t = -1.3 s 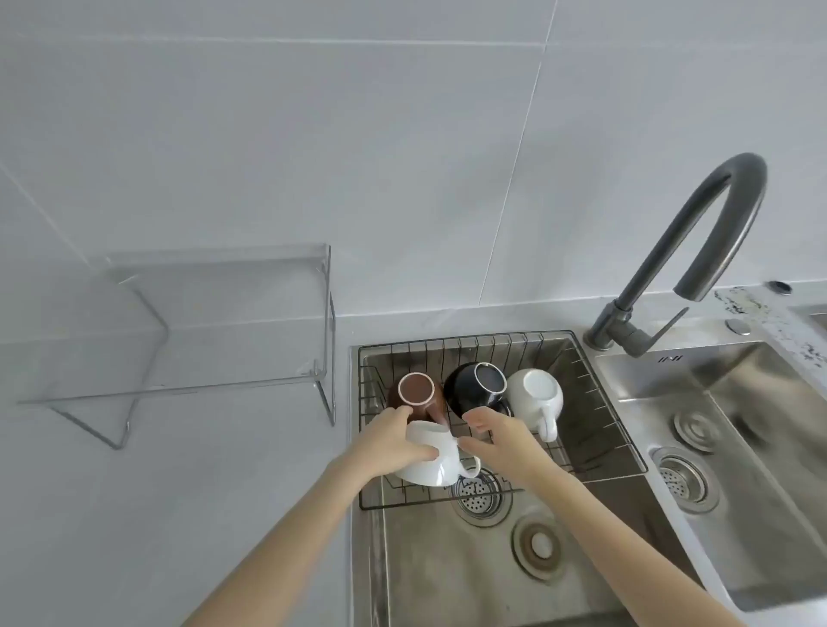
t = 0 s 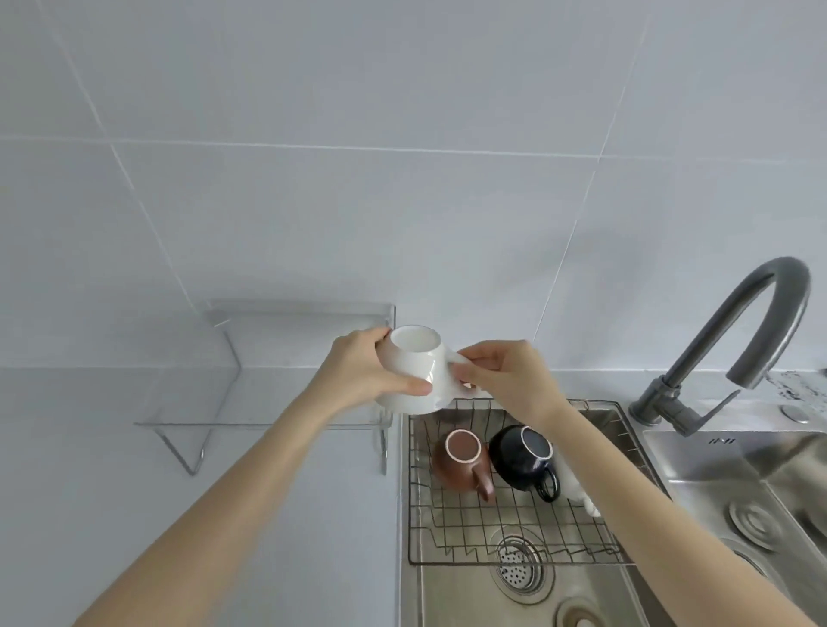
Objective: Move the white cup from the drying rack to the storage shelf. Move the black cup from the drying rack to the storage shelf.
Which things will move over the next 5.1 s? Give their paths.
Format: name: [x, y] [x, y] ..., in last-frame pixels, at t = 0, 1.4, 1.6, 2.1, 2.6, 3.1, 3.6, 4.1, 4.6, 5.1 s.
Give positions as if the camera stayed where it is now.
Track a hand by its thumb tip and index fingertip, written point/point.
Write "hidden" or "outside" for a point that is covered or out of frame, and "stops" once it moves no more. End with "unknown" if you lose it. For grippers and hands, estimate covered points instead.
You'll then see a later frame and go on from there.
white ceramic cup: [416, 370] [252, 333] [242, 332] stops
black ceramic cup: [522, 458] [522, 458] [522, 458] [522, 458] [526, 451] [530, 449] [443, 330] [342, 323] [345, 329] [341, 323]
left hand: [431, 390]/[415, 347] [251, 342]/[231, 283] [329, 337]/[318, 278] [474, 442]/[470, 392] [523, 464]/[513, 419] [529, 466]/[517, 415] [440, 352]/[438, 304] [343, 337]/[331, 303] [347, 342]/[336, 308] [383, 328]/[354, 274]
right hand: [453, 367]/[450, 363] [264, 331]/[281, 304] [322, 310]/[327, 289] [486, 422]/[483, 410] [547, 480]/[554, 471] [551, 469]/[548, 465] [467, 349]/[465, 346] [369, 325]/[362, 319] [370, 327]/[365, 322] [431, 322]/[428, 304]

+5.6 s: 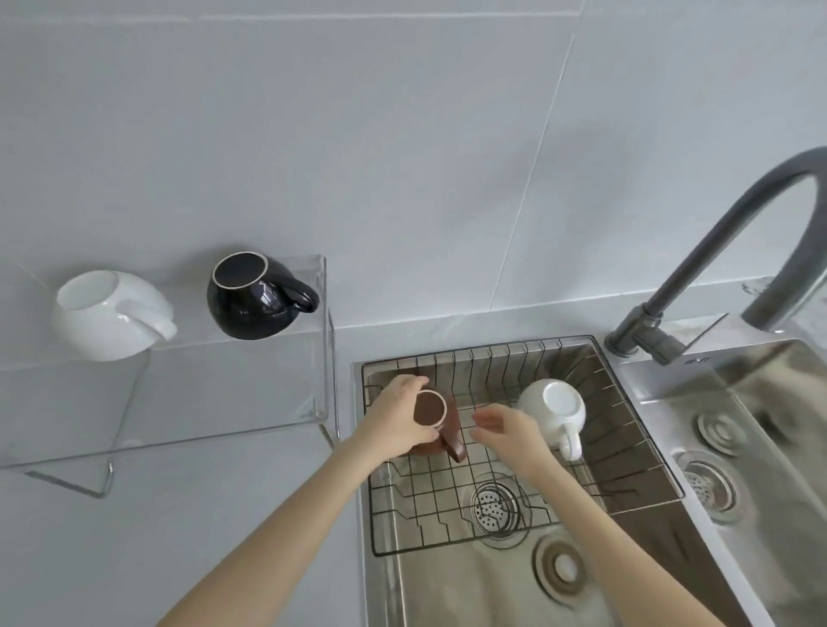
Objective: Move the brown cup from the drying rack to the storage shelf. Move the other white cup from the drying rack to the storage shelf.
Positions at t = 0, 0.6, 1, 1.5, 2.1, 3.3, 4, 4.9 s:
brown ceramic cup: [430, 419] [431, 421] [432, 384] [199, 344] [68, 395] [54, 401] stops
white ceramic cup: [552, 412] [552, 412] [552, 412] [552, 412] [552, 412] [552, 412] [553, 408] [482, 331]
left hand: [441, 433]/[429, 375] [434, 440]/[420, 385] [438, 404]/[425, 339] [205, 376]/[128, 307] [65, 405]/outside [388, 414]/[366, 363] [546, 432]/[531, 386] [485, 349]/[453, 294]
right hand: [470, 435]/[470, 420] [446, 438]/[446, 436] [452, 405]/[456, 401] [232, 357]/[235, 350] [92, 383]/[105, 376] [456, 334]/[442, 336] [561, 431]/[583, 418] [499, 356]/[508, 361]

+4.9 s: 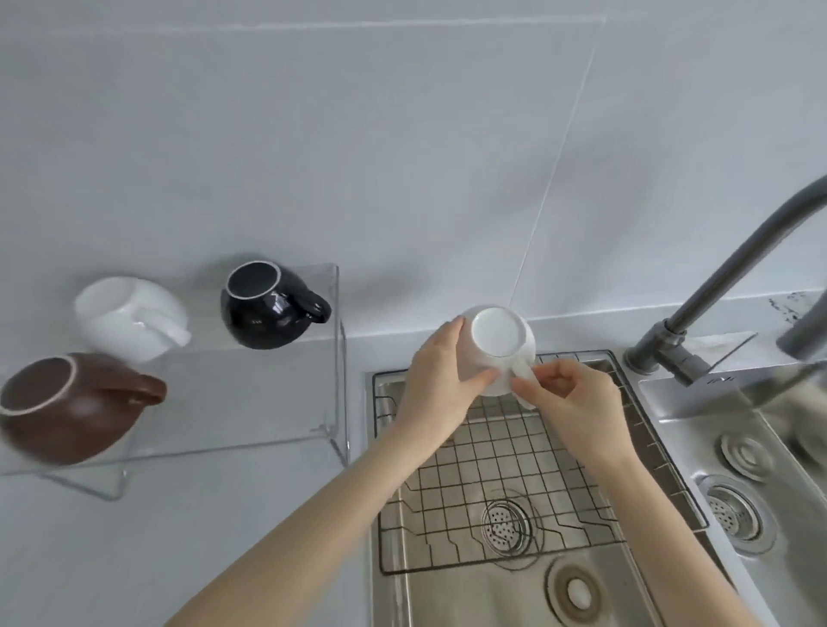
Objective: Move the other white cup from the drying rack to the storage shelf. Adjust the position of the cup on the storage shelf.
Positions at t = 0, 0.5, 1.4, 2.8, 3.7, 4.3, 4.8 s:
black ceramic cup: [267, 304] [267, 304] [267, 304] [267, 304] [253, 301] stops
white ceramic cup: [496, 348] [273, 356] [243, 383] [257, 392] stops
left hand: [499, 366]/[467, 309] [258, 381]/[219, 330] [227, 396]/[189, 338] [206, 310]/[190, 276] [228, 298]/[217, 260] [82, 340]/[91, 289] [107, 327]/[97, 294]
right hand: [514, 375]/[523, 381] [277, 391]/[296, 392] [252, 409]/[260, 399] [311, 296]/[310, 276] [300, 294]/[303, 270] [172, 332]/[177, 329] [167, 316]/[158, 307]

